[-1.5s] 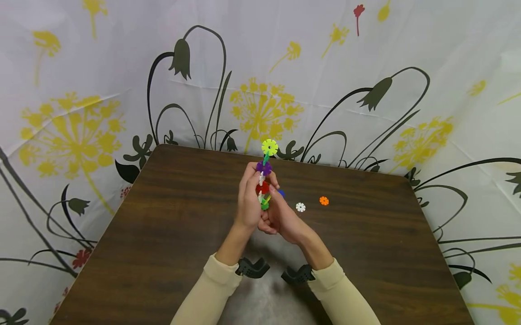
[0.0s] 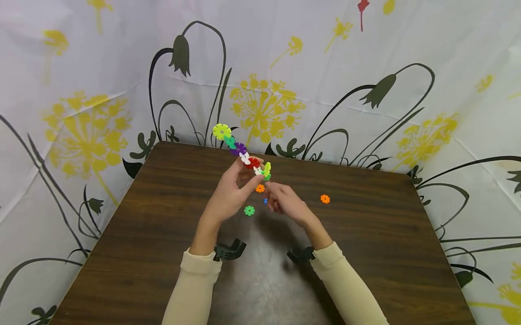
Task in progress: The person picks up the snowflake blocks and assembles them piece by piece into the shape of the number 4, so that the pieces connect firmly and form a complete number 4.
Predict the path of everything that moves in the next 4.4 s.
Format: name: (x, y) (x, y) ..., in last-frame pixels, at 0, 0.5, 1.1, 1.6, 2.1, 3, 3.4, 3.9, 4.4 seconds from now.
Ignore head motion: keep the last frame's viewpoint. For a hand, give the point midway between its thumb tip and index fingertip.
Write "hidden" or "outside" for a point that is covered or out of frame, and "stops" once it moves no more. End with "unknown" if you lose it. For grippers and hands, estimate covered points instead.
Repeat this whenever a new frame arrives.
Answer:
multicolored snowflake block assembly: (248, 160) (211, 150) (206, 148) (230, 154) (268, 167) (281, 170) (278, 171) (280, 171) (268, 171)
yellow-green snowflake block: (268, 168) (235, 157) (227, 157) (247, 165) (278, 181) (282, 187) (274, 189) (278, 187) (272, 183)
green snowflake block: (249, 210) (249, 210) (251, 210) (271, 201) (294, 177) (292, 185) (284, 188) (284, 184) (281, 181)
left hand: (253, 170) (220, 159) (215, 158) (235, 166) (269, 181) (273, 184) (262, 176) (267, 175) (257, 170)
right hand: (255, 192) (240, 210) (244, 211) (261, 201) (284, 176) (282, 185) (275, 190) (273, 187) (287, 197)

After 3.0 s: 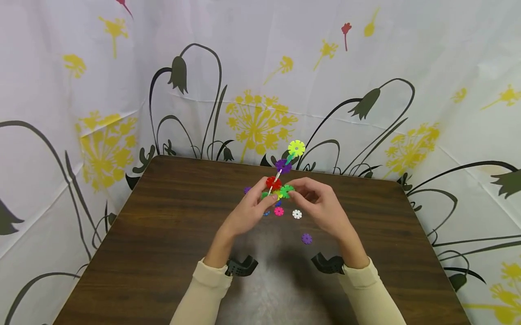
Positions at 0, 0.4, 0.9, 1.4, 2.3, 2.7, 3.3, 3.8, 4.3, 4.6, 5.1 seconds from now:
multicolored snowflake block assembly: (276, 178) (273, 179) (275, 179) (264, 178) (245, 171) (239, 171) (238, 171) (245, 174) (261, 178) (266, 179) (272, 183)
yellow-green snowflake block: (278, 194) (270, 196) (274, 194) (267, 190) hidden hidden hidden hidden hidden hidden hidden
green snowflake block: (287, 190) (279, 193) (280, 190) (276, 186) (268, 179) (263, 176) (262, 177) (268, 179) (280, 186) stops
white snowflake block: (297, 214) (297, 214) (297, 214) (297, 214) (298, 215) (298, 213) (296, 207) (301, 194) (301, 185) (295, 185) (290, 188)
left hand: (269, 192) (258, 184) (263, 183) (253, 178) (255, 178) (251, 177) (248, 179) (254, 179) (266, 186) stops
right hand: (278, 192) (271, 197) (269, 194) (282, 205) (288, 216) (289, 214) (286, 208) (294, 196) (295, 188) (289, 188) (285, 192)

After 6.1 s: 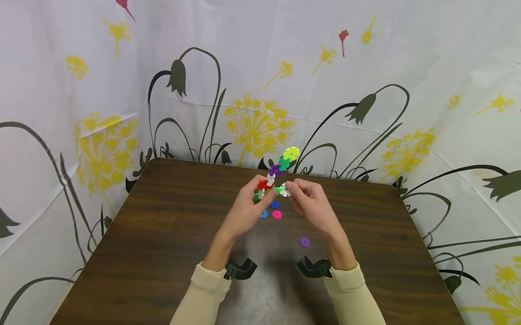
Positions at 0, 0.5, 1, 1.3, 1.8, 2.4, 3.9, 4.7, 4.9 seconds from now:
multicolored snowflake block assembly: (270, 181) (256, 176) (237, 169) (229, 168) (228, 169) (233, 170) (258, 179) (264, 183) (263, 184)
green snowflake block: (278, 190) (267, 183) (252, 177) (248, 175) (250, 178) (254, 179) (277, 190) (280, 194) (280, 194)
white snowflake block: (285, 190) (277, 181) (260, 172) (254, 168) (257, 171) (262, 173) (286, 186) (289, 191) (288, 192)
purple snowflake block: (304, 242) (304, 242) (304, 242) (304, 239) (303, 242) (295, 231) (305, 177) (299, 186) (299, 186)
left hand: (265, 190) (254, 185) (240, 178) (236, 176) (237, 177) (240, 178) (263, 191) (267, 194) (267, 194)
right hand: (278, 193) (286, 206) (292, 239) (292, 239) (293, 240) (288, 231) (298, 177) (293, 189) (293, 189)

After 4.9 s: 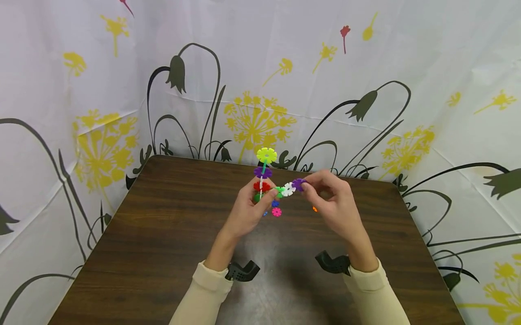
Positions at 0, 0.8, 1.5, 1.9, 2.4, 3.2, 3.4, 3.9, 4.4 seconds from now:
white snowflake block: (288, 190) (286, 193) (278, 186) stops
purple snowflake block: (299, 184) (296, 186) (289, 180) (290, 182) (293, 185) (291, 188) (291, 187) stops
right hand: (293, 187) (289, 188) (297, 195) (305, 201) (309, 207) (308, 209) (309, 209) (307, 209) (304, 212)

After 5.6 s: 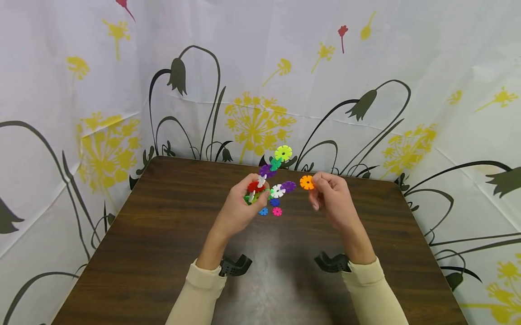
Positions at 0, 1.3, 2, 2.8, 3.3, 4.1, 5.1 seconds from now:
multicolored snowflake block assembly: (262, 182) (268, 190) (267, 190) (269, 187) (255, 176) (245, 174) (250, 175)
green snowflake block: hidden hidden hidden hidden (269, 190) (258, 186) (262, 188)
white snowflake block: (278, 190) (284, 196) (283, 198) (283, 194) (274, 183) (264, 179) (267, 180)
purple snowflake block: (288, 187) (292, 191) (291, 193) (290, 189) (281, 176) (271, 171) (274, 172)
orange snowflake block: (307, 182) (305, 187) (302, 190) (299, 186) (291, 170) (281, 165) (283, 165)
pink snowflake block: (277, 211) (277, 211) (277, 211) (277, 211) (277, 211) (277, 210) (299, 182)
left hand: (259, 191) (268, 197) (270, 198) (272, 191) (261, 182) (250, 178) (253, 179)
right hand: (302, 184) (300, 190) (294, 192) (292, 186) (291, 182) (267, 210) (292, 182)

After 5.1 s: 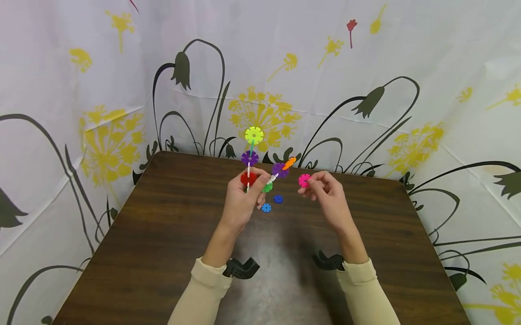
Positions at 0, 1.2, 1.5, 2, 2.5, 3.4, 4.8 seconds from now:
multicolored snowflake block assembly: (255, 173) (269, 183) (273, 183) (275, 183) (248, 168) (249, 178) (255, 186)
yellow-green snowflake block: hidden hidden hidden hidden (252, 186) (259, 192) (262, 207)
green snowflake block: (267, 187) (279, 200) (284, 200) (285, 199) (259, 177) (264, 184) (266, 197)
white snowflake block: (273, 179) (286, 192) (290, 192) (292, 192) (263, 169) (267, 174) (268, 187)
purple snowflake block: (280, 171) (294, 186) (298, 186) (300, 184) (269, 160) (270, 166) (270, 178)
orange snowflake block: (289, 163) (306, 180) (308, 180) (310, 179) (277, 153) (273, 158) (272, 167)
pink snowflake block: (304, 181) (316, 173) (319, 173) (319, 173) (284, 143) (276, 147) (275, 156)
light blue snowflake block: (266, 208) (266, 208) (266, 208) (266, 208) (266, 208) (266, 206) (289, 188)
left hand: (258, 178) (272, 191) (277, 191) (277, 191) (248, 173) (252, 175) (257, 178)
right hand: (297, 180) (310, 174) (311, 172) (311, 171) (285, 183) (254, 205) (283, 188)

